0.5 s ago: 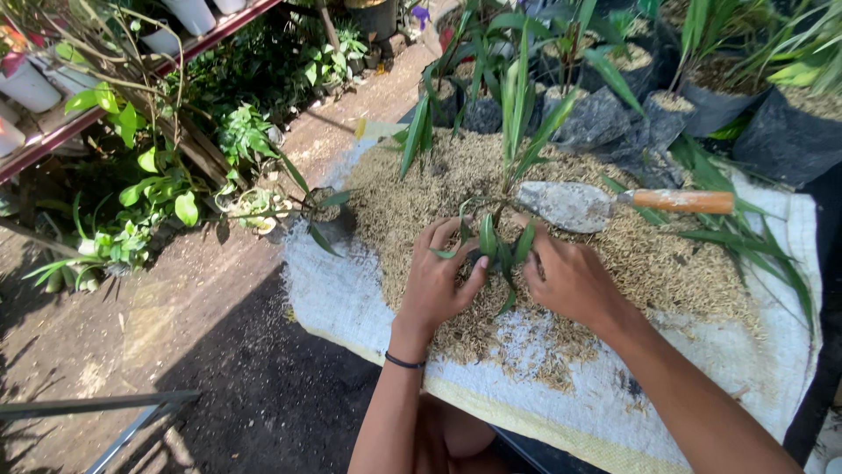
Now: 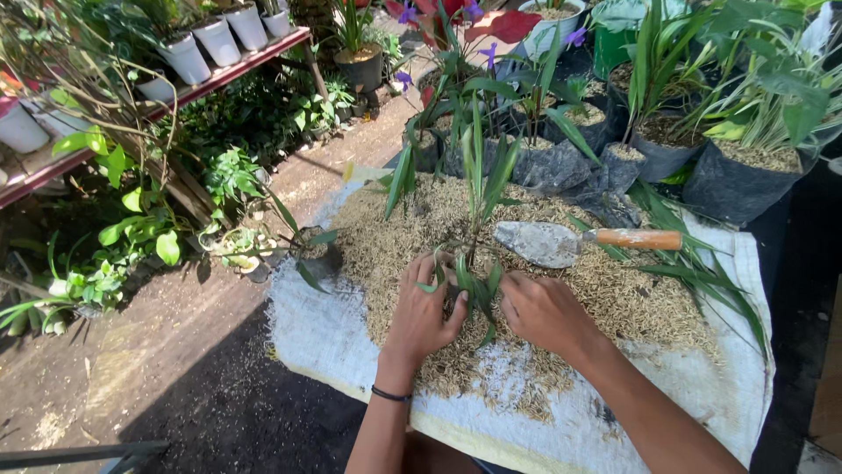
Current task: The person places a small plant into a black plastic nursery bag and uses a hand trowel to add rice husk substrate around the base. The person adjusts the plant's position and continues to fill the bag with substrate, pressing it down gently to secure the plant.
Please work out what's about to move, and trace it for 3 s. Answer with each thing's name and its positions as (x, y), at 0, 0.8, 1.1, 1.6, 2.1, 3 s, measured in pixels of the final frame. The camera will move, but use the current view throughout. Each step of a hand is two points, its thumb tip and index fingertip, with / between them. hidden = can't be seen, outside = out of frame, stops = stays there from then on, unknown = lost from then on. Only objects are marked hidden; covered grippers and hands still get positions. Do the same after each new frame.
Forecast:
left hand: (464, 298)/(461, 283) (477, 297)/(460, 257) (479, 295)/(462, 258) (478, 290)/(462, 249) (464, 288)/(452, 270) (472, 293)/(458, 264)
right hand: (508, 293)/(497, 287) (502, 298)/(487, 260) (504, 301)/(484, 261) (492, 294)/(486, 285) (517, 291)/(499, 246) (509, 285)/(499, 261)

